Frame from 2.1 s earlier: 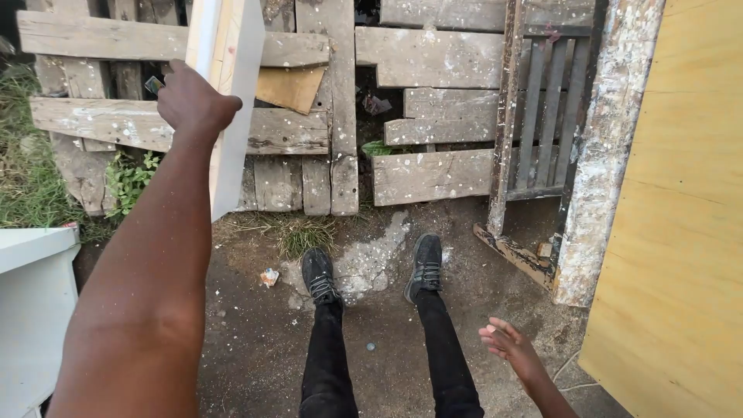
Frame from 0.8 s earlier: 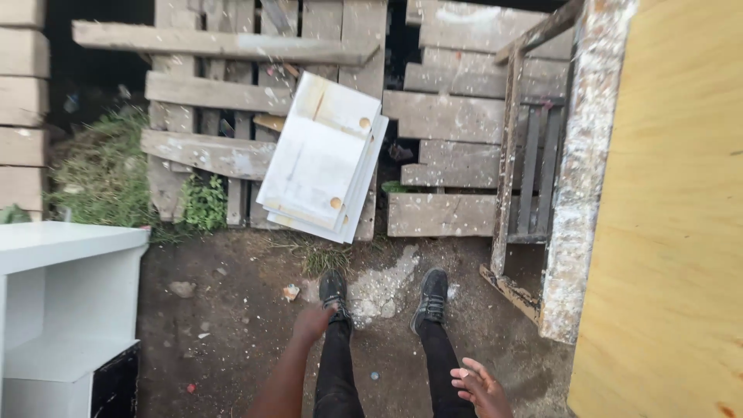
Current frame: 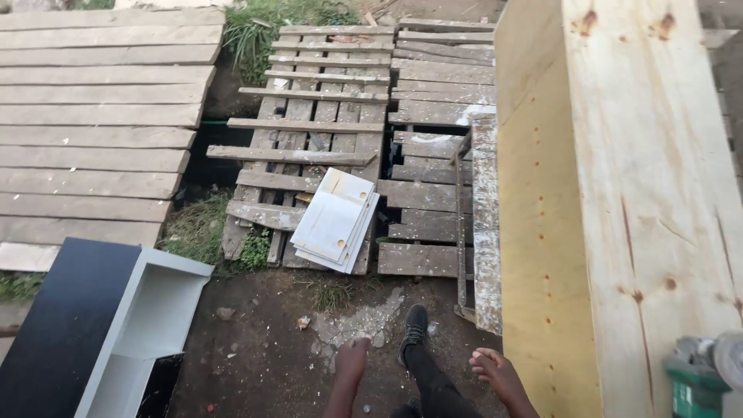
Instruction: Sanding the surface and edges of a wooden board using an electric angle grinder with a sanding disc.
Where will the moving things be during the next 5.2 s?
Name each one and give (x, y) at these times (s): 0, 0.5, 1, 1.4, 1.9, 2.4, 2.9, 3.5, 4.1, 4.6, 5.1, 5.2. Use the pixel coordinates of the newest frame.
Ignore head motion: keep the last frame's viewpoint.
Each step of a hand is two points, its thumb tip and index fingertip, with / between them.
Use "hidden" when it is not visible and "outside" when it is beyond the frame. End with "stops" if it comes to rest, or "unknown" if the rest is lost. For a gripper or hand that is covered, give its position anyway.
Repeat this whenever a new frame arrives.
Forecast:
green angle grinder with sanding disc: (700, 383) (700, 383) (697, 378) outside outside outside outside outside outside outside outside outside
left hand: (370, 340)/(370, 350) outside outside outside outside outside outside outside outside outside outside outside
right hand: (480, 352)/(479, 351) outside (677, 382)/(725, 379) outside outside outside outside outside outside outside outside outside

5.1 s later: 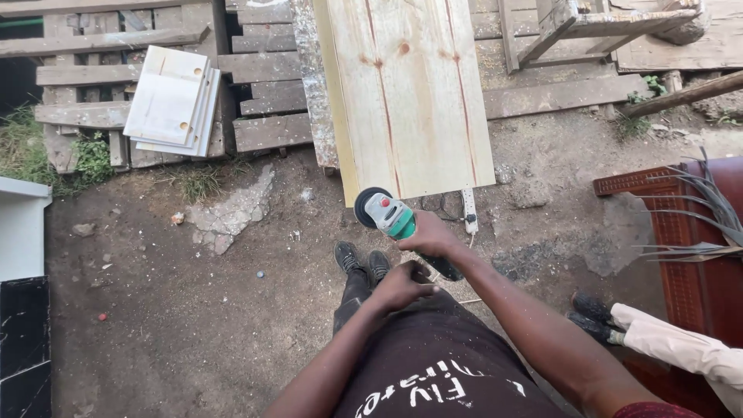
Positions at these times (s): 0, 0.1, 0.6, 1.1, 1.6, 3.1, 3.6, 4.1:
green angle grinder with sanding disc: (403, 228) (400, 223) (391, 163) (382, 102) (374, 53) (391, 170) (394, 113) (389, 57)
left hand: (436, 288)/(422, 275) (399, 285)/(394, 275) (283, 342)/(287, 346) (341, 303)/(341, 305) (363, 319)/(365, 324) (365, 303)/(366, 308) (361, 297)/(362, 302) (354, 289)/(354, 295)
right hand: (395, 248)/(399, 235) (394, 243)/(397, 232) (389, 182)/(388, 174) (387, 120)/(388, 115) (379, 75)/(380, 73) (405, 185)/(398, 170) (405, 130)/(398, 114) (397, 74)/(396, 71)

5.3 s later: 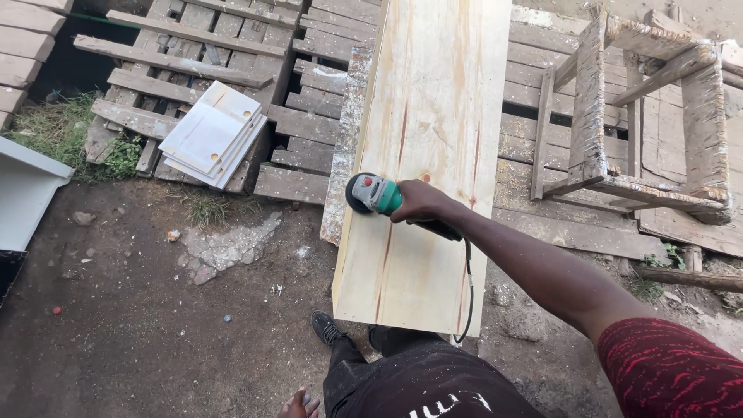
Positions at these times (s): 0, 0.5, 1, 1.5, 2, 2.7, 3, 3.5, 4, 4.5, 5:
green angle grinder with sanding disc: (391, 200) (401, 149) (382, 265) (403, 186) (379, 267) (392, 204) (393, 191) (375, 282) (407, 236) (469, 223) (395, 281)
left hand: (301, 385)/(299, 397) (295, 375)/(293, 388) (301, 391)/(303, 400) (299, 400)/(302, 404) (297, 392)/(298, 393) (298, 402)/(299, 405) (297, 408)/(298, 410) (301, 413)/(304, 417) (297, 405)/(299, 409) (298, 390)/(299, 394) (302, 380)/(303, 384)
right hand: (394, 220)/(394, 207) (398, 171)/(402, 169) (391, 281)/(388, 261) (404, 205)/(400, 200) (384, 290)/(377, 269) (393, 223)/(393, 213) (393, 213)/(396, 209) (379, 306)/(376, 284) (406, 255)/(403, 247) (455, 236)/(453, 229) (397, 303)/(396, 286)

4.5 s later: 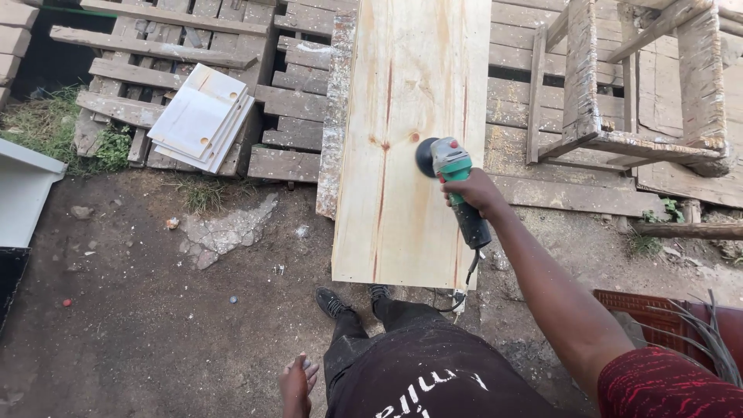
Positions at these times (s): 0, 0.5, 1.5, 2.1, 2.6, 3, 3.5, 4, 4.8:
green angle grinder with sanding disc: (456, 178) (386, 239) (388, 254) (456, 213) (407, 255) (391, 287) (462, 286) (381, 294) (426, 314)
left hand: (302, 355)/(304, 359) (304, 344)/(307, 349) (308, 342)/(308, 348) (310, 325)/(312, 331) (305, 330)/(305, 335) (281, 334)/(280, 339) (279, 337)/(279, 341) (289, 325)/(289, 330) (286, 337)/(285, 340)
right hand: (443, 192)/(441, 185) (389, 260)/(387, 244) (393, 275)/(391, 256) (450, 231)/(446, 226) (400, 278)/(401, 266) (383, 311)/(386, 291) (442, 296)/(443, 283) (367, 315)/(369, 301) (409, 332)/(411, 319)

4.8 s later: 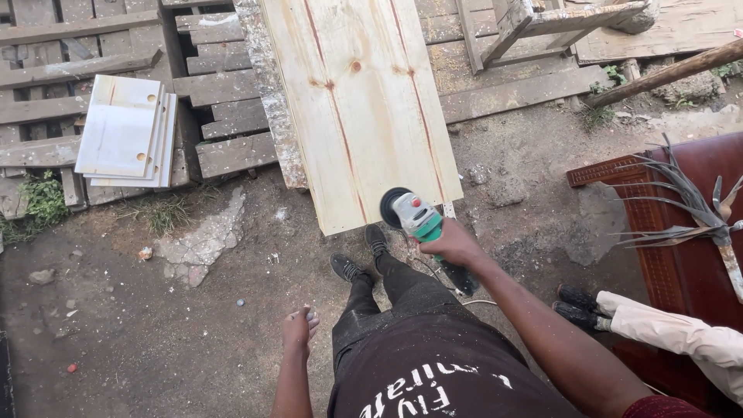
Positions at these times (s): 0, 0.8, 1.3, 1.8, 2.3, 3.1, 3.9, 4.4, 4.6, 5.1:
green angle grinder with sanding disc: (430, 230) (421, 235) (403, 232) (467, 200) (475, 143) (456, 31) (467, 132) (465, 134) (461, 96) (446, 21)
left hand: (307, 307)/(308, 310) (314, 287)/(309, 293) (308, 299)/(310, 302) (300, 271)/(297, 275) (345, 211)/(305, 191) (409, 177)/(352, 165) (382, 172)/(345, 169) (385, 178)/(335, 183) stops
right hand: (420, 252)/(417, 240) (413, 255)/(413, 242) (397, 257)/(396, 240) (456, 220)/(455, 212) (468, 162)/(463, 156) (456, 54)/(451, 50) (474, 152)/(468, 145) (476, 158)/(464, 144) (471, 120)/(461, 109) (450, 40)/(444, 38)

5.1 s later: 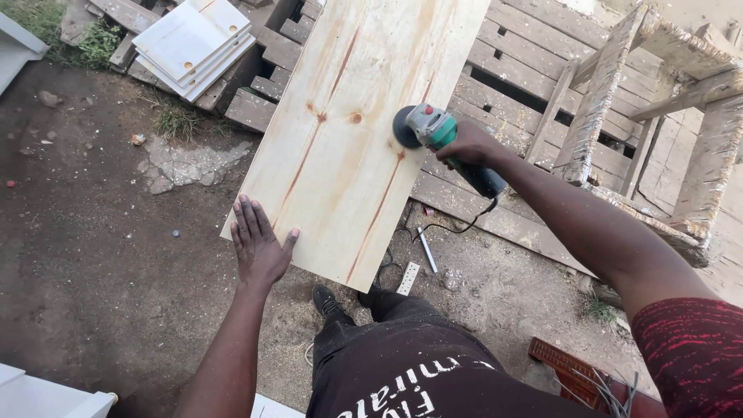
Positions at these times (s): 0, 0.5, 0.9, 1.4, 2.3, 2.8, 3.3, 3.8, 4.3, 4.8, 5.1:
green angle grinder with sanding disc: (445, 138) (397, 158) (385, 220) (451, 126) (445, 195) (410, 271) (373, 300) (298, 287) (268, 230) (341, 233) (342, 277)
left hand: (297, 228)/(255, 200) (291, 220)/(254, 200) (294, 221)/(254, 199) (305, 233)/(257, 199) (305, 234)/(256, 200) (294, 247)/(264, 213) (243, 322)/(202, 307) outside (187, 340)/(175, 344) (188, 226)/(193, 225) (220, 184)/(231, 182)
right hand: (437, 155)/(436, 150) (396, 178)/(400, 175) (391, 240)/(389, 222) (443, 147)/(444, 142) (436, 214)/(440, 204) (403, 292)/(406, 282) (361, 322)/(366, 314) (292, 308)/(293, 296) (262, 255)/(272, 249) (321, 242)/(328, 237) (320, 279)/(329, 274)

